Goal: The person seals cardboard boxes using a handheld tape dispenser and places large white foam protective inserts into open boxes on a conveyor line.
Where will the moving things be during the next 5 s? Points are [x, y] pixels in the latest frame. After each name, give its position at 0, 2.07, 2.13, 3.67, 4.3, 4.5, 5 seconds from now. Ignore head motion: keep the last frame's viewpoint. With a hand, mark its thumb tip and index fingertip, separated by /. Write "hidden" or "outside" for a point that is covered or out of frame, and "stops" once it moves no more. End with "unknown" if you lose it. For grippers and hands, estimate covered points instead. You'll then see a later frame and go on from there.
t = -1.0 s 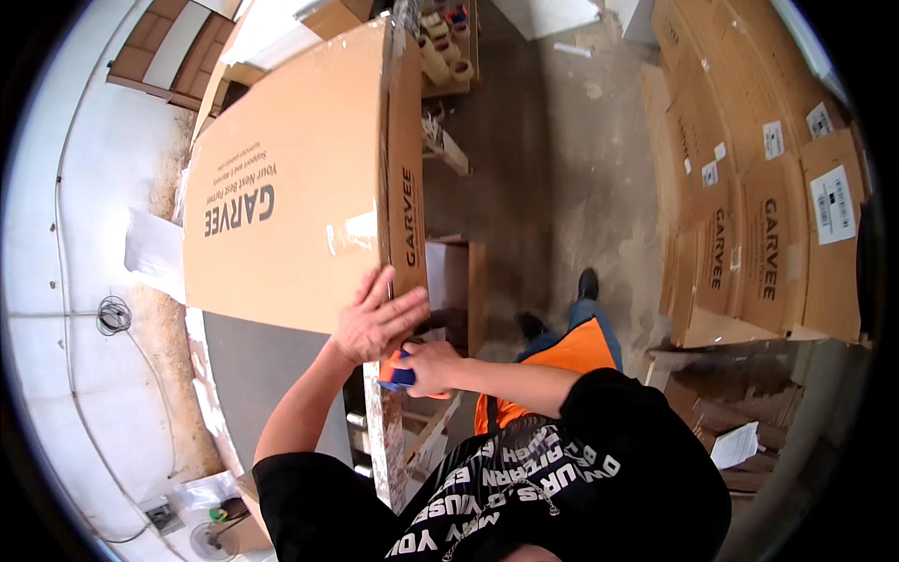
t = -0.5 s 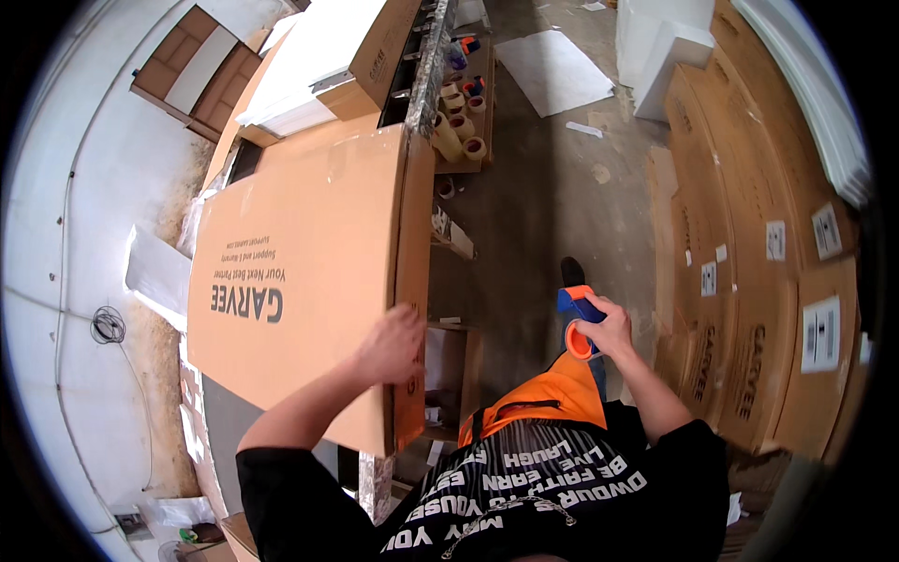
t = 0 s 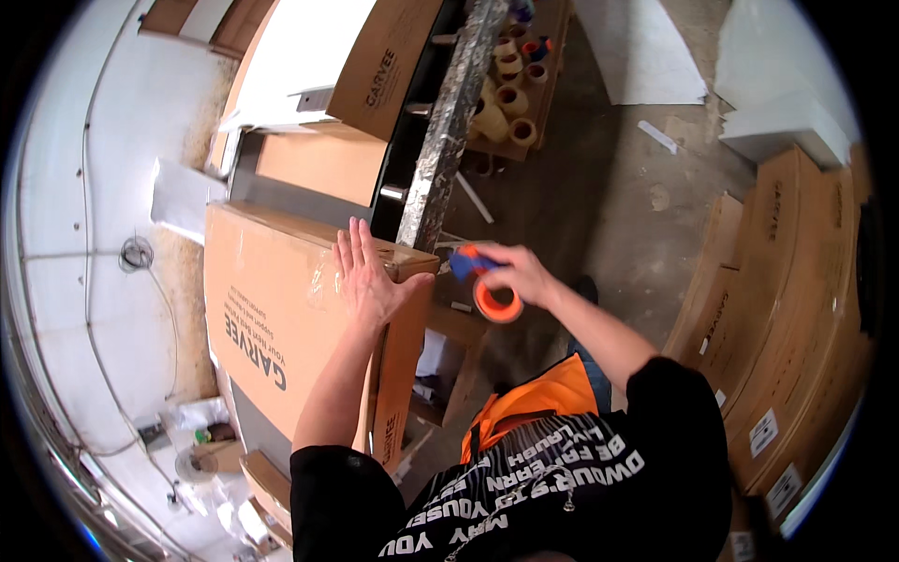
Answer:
orange and blue tape dispenser: [487, 282] [642, 160] [653, 140] outside stops
large white foam sheet: [299, 56] [299, 56] [299, 56] [340, 6] [326, 22] [324, 23] [331, 33]
left hand: [427, 281]/[370, 223] [370, 256]/[362, 246] [348, 225]/[336, 217] [343, 172]/[348, 199] [323, 175]/[325, 210] [298, 185]/[313, 217] [347, 194]/[345, 224]
right hand: [484, 281]/[474, 250] [645, 174]/[649, 147] [652, 158]/[656, 135] outside outside outside outside

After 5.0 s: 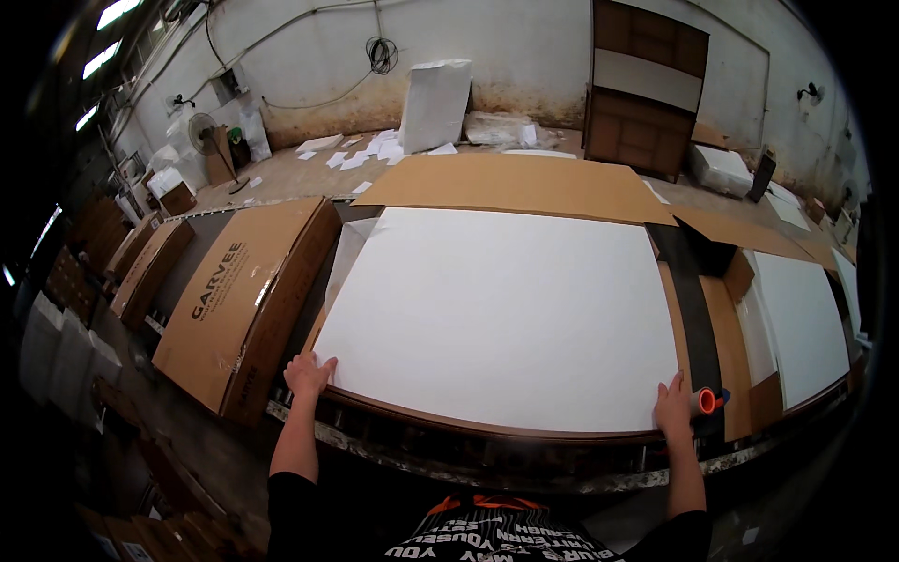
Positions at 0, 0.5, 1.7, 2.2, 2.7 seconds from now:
large white foam sheet: [503, 316] [518, 310] [506, 302] [476, 289] [477, 286]
left hand: [334, 362]/[313, 359] [323, 371]/[305, 359] [343, 385]/[333, 361] [372, 378]/[349, 343] [432, 388]/[410, 347]
right hand: [661, 388]/[680, 375] [646, 389]/[662, 372] [596, 444]/[625, 403] [600, 417]/[617, 377] [538, 431]/[556, 385]

